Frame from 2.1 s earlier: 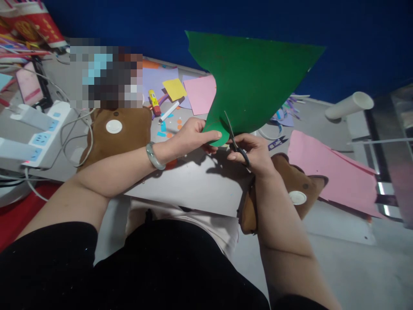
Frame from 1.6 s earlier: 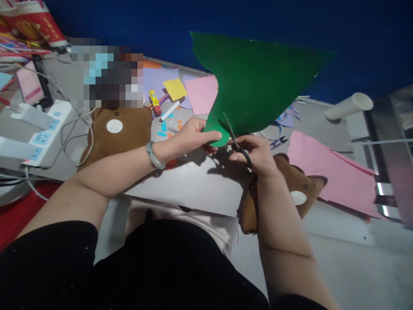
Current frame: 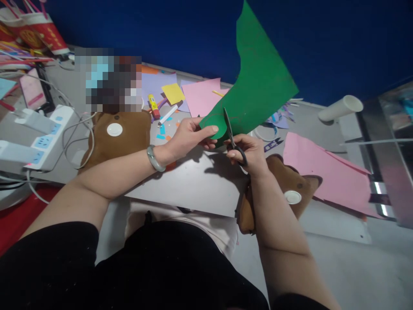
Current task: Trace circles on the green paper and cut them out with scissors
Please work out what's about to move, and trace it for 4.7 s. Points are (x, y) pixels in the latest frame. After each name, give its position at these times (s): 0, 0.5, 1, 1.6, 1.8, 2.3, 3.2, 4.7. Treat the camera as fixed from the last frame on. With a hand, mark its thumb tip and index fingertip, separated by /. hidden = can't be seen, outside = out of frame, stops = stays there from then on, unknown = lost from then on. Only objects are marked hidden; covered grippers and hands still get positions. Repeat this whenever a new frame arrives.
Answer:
green paper sheet: (259, 83) (264, 84) (267, 88) (263, 90) (267, 93) (266, 98) (266, 103) (273, 114)
left hand: (225, 126)/(214, 134) (230, 133)/(215, 146) (224, 135)/(217, 144) (230, 134)/(218, 146) (230, 132)/(218, 144) (230, 139)/(217, 152) (226, 139)/(217, 151) (225, 141)/(212, 150)

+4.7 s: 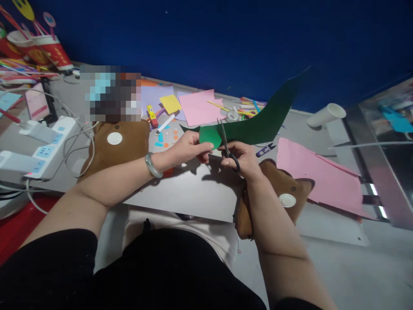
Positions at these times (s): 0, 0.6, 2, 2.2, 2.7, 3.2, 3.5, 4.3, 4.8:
green paper sheet: (261, 123) (259, 123) (257, 129) (256, 130) (252, 131) (245, 136) stops
left hand: (219, 147)/(208, 156) (220, 148)/(208, 159) (213, 144)/(208, 151) (213, 143)/(209, 150) (215, 138)/(207, 148) (224, 142)/(207, 157) (224, 142)/(207, 158) (225, 142)/(210, 153) (223, 139)/(208, 151)

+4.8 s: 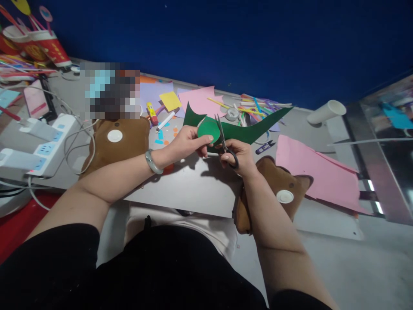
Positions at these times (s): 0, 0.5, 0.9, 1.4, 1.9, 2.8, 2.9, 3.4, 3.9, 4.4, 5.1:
green paper sheet: (244, 133) (240, 136) (239, 136) (240, 137) (241, 137) (240, 138) (240, 138) (241, 139) (239, 138) (239, 139) (235, 136)
left hand: (223, 136)/(208, 148) (227, 141)/(208, 152) (225, 144)/(209, 154) (219, 143)/(207, 151) (221, 141)/(208, 149) (221, 134)/(205, 142) (220, 134)/(205, 142) (221, 143)/(207, 149) (217, 143)/(206, 148) (221, 141)/(206, 147) (211, 131)/(201, 133)

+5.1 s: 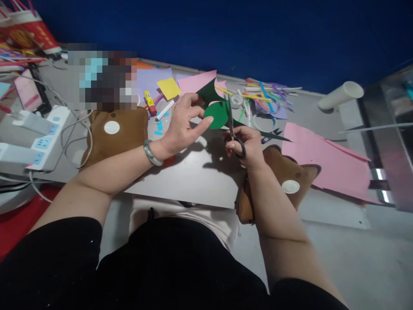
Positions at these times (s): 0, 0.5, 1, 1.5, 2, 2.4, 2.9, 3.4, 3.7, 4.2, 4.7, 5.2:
left hand: (214, 118)/(202, 121) (213, 117)/(206, 116) (218, 119)/(203, 120) (219, 121)/(197, 127) (216, 121)/(196, 126) (216, 123)/(198, 127) (214, 124)/(198, 127) (216, 123)/(198, 126) (215, 121)/(199, 125) (219, 124)/(201, 126) (219, 129)/(200, 129) (219, 128)/(200, 128)

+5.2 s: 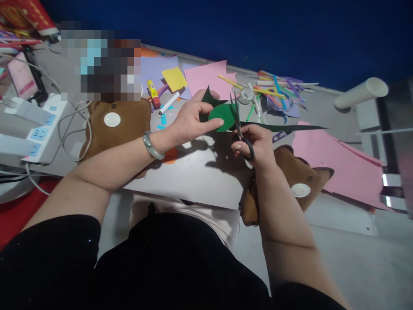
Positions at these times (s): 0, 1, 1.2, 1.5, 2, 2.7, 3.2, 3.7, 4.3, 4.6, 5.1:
left hand: (228, 125)/(206, 125) (229, 122)/(208, 122) (228, 120)/(209, 122) (228, 125)/(209, 123) (227, 124)/(212, 123) (224, 124)/(207, 123) (222, 122)/(206, 122) (222, 121)/(205, 122) (218, 126)/(207, 126) stops

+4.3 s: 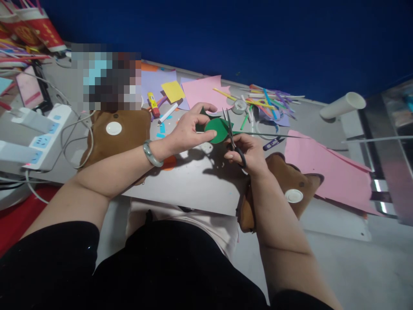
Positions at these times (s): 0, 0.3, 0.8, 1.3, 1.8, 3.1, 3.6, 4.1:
green paper sheet: (245, 132) (244, 131) (243, 132) (244, 131) (243, 131) (234, 126) (217, 134) (222, 132)
black-handled scissors: (232, 141) (232, 141) (232, 140) (232, 139) (233, 140) (269, 126) (279, 118) (273, 121)
green paper circle: hidden hidden hidden (216, 129) (215, 128) (204, 105) (200, 96) (198, 93)
left hand: (214, 135)/(204, 135) (214, 135)/(203, 135) (214, 134)/(202, 134) (212, 133)/(201, 133) (215, 131)/(200, 132) (204, 105)/(193, 118) (192, 97)/(193, 103) (195, 91)/(190, 102)
right hand: (221, 159)/(225, 146) (221, 158)/(228, 146) (223, 158)/(229, 146) (222, 158)/(229, 146) (222, 157)/(229, 146) (244, 131)/(254, 128) (259, 117)/(273, 118) (251, 123)/(258, 121)

